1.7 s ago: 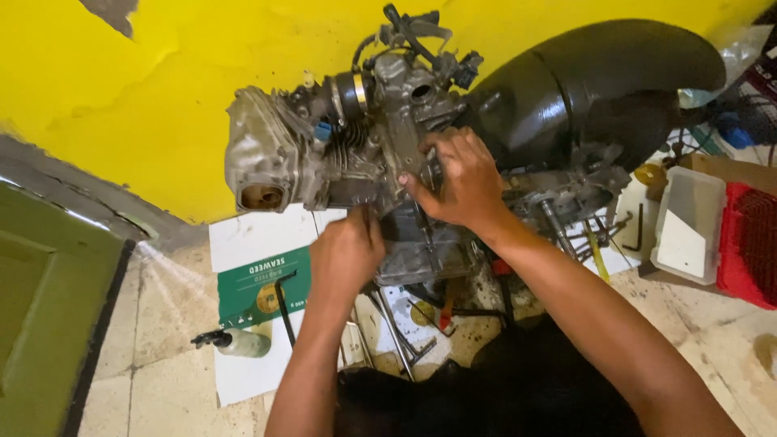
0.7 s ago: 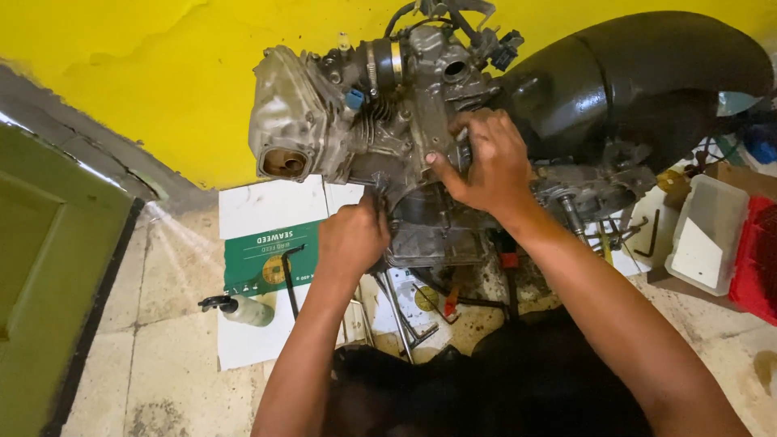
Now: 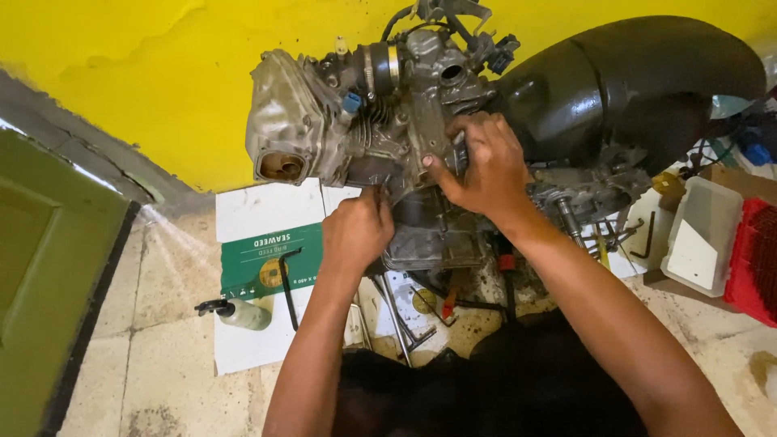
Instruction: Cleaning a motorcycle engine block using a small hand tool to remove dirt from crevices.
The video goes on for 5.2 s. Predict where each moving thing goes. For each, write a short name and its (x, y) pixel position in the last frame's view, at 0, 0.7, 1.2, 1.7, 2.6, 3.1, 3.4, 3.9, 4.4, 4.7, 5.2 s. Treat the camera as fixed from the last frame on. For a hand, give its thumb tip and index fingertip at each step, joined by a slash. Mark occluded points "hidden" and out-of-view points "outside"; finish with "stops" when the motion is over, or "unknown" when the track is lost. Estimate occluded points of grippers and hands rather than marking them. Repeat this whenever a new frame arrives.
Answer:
left hand: (384, 203)/(374, 206) (401, 215)/(390, 227) (401, 207)/(387, 216) (404, 220)/(392, 229) (404, 205)/(389, 216) (403, 213)/(390, 220) (405, 209)/(391, 216) (402, 219)/(390, 228) (394, 219)/(384, 228) (383, 218)/(373, 225) (385, 221)/(383, 235)

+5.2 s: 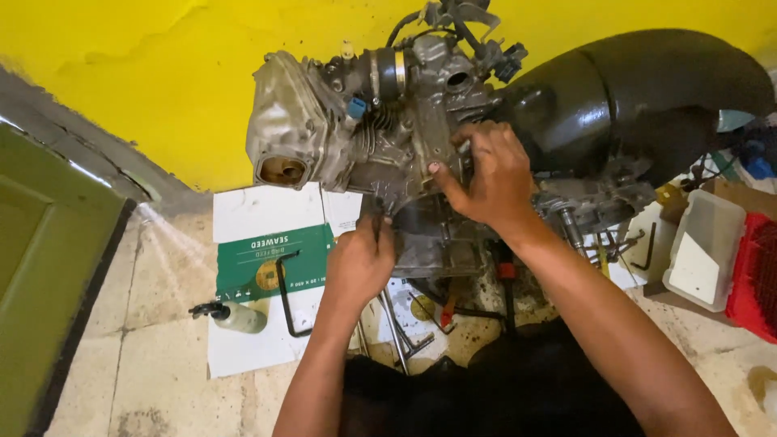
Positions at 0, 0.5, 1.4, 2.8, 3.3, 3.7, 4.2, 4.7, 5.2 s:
small thin metal scraping tool: (378, 209) (384, 217) hidden hidden hidden hidden hidden (363, 201) (367, 201)
left hand: (388, 225)/(385, 239) (396, 225)/(392, 245) (369, 222)/(363, 235) (381, 228)/(373, 240) (376, 228)/(375, 247) (373, 225)/(369, 243) (374, 220)/(370, 233) (365, 207)/(354, 210) (367, 210)/(356, 214)

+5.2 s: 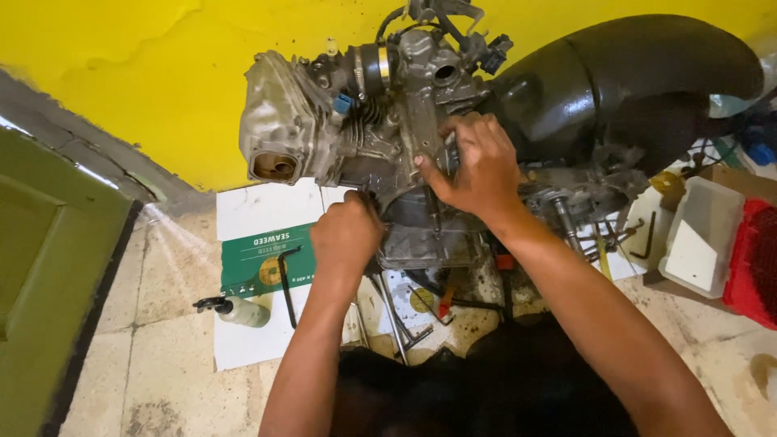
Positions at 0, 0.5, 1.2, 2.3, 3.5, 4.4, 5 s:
small thin metal scraping tool: (365, 198) (367, 193) (341, 188) (342, 183) (346, 186) (355, 174) (345, 176)
left hand: (366, 206)/(355, 211) (365, 208)/(355, 209) (340, 201)/(329, 211) (342, 206)/(333, 209) (348, 197)/(346, 206) (363, 179)/(364, 193) (351, 176)/(359, 195)

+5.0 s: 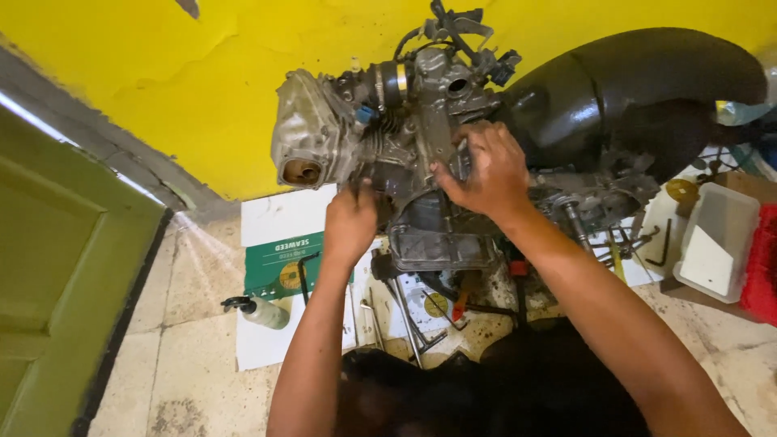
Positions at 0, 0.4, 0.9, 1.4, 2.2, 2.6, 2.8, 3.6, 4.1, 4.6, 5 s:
small thin metal scraping tool: (358, 182) (388, 185) (389, 186) (387, 186) (394, 187) (391, 188) (391, 187) (387, 192) (390, 197) (378, 209) (365, 295)
left hand: (364, 182)/(371, 201) (395, 189)/(398, 207) (396, 192)/(397, 215) (394, 190)/(398, 212) (397, 196)/(393, 213) (391, 204)/(386, 217) (388, 201)/(383, 213) (387, 209)/(382, 221) (390, 205)/(388, 216) (372, 222)/(371, 231) (362, 302)/(358, 304)

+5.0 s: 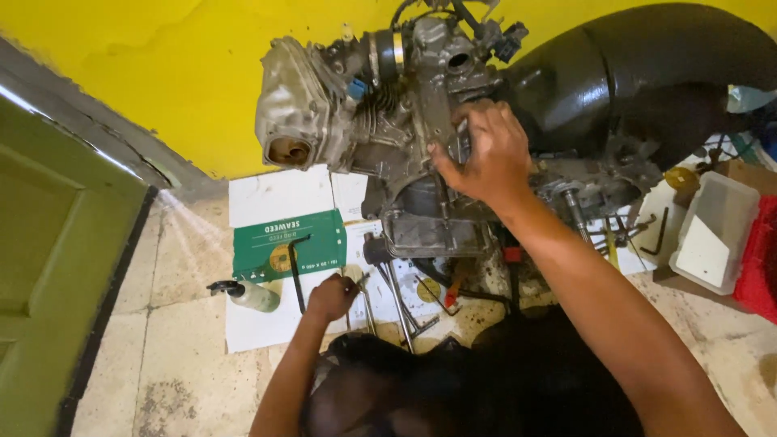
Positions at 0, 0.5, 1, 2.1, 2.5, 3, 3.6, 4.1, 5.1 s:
spray bottle with black nozzle: (253, 295) (253, 295) (228, 295) (371, 216) (391, 210) (387, 210) (371, 206) (373, 208) (389, 199)
left hand: (356, 289)/(352, 291) (273, 302)/(210, 327) (254, 280)/(207, 283) (396, 222)/(373, 182) (416, 212)/(380, 167) (421, 233)/(371, 167) (399, 223)/(379, 186) (410, 224)/(386, 179) (420, 217)/(395, 175)

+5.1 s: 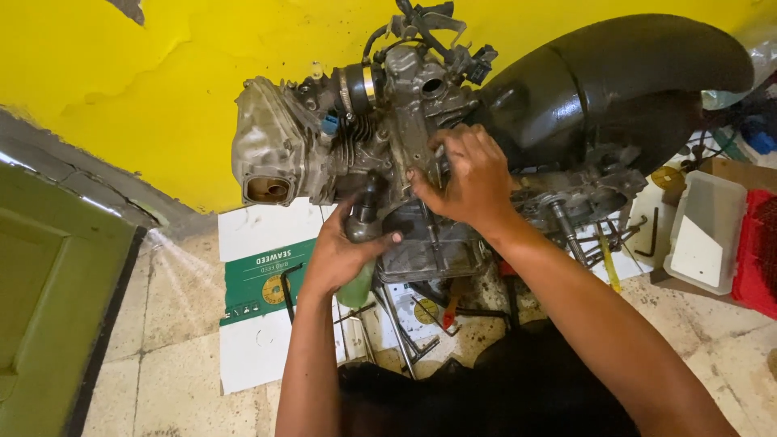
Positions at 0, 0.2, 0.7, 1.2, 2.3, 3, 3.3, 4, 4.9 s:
spray bottle with black nozzle: (361, 238) (358, 235) (360, 233) (362, 244) (262, 330) stops
paintbrush with orange-tipped yellow handle: (452, 307) (452, 307) (452, 307) (452, 307) (452, 307) hidden hidden (316, 258) (318, 237)
left hand: (403, 244)/(376, 203) (402, 232)/(376, 202) (403, 235)/(372, 196) (409, 260)/(366, 188) (290, 328)/(241, 320) (463, 322)/(444, 312) (447, 306)/(449, 315) (329, 266)/(309, 264) (332, 226)/(316, 218)
right hand: (412, 170)/(433, 149) (416, 172)/(436, 151) (418, 172)/(437, 150) (418, 170)/(438, 152) (419, 164)/(440, 138) (413, 165)/(432, 143) (419, 166)/(432, 146) (418, 175)/(422, 138) (412, 174)/(428, 127)

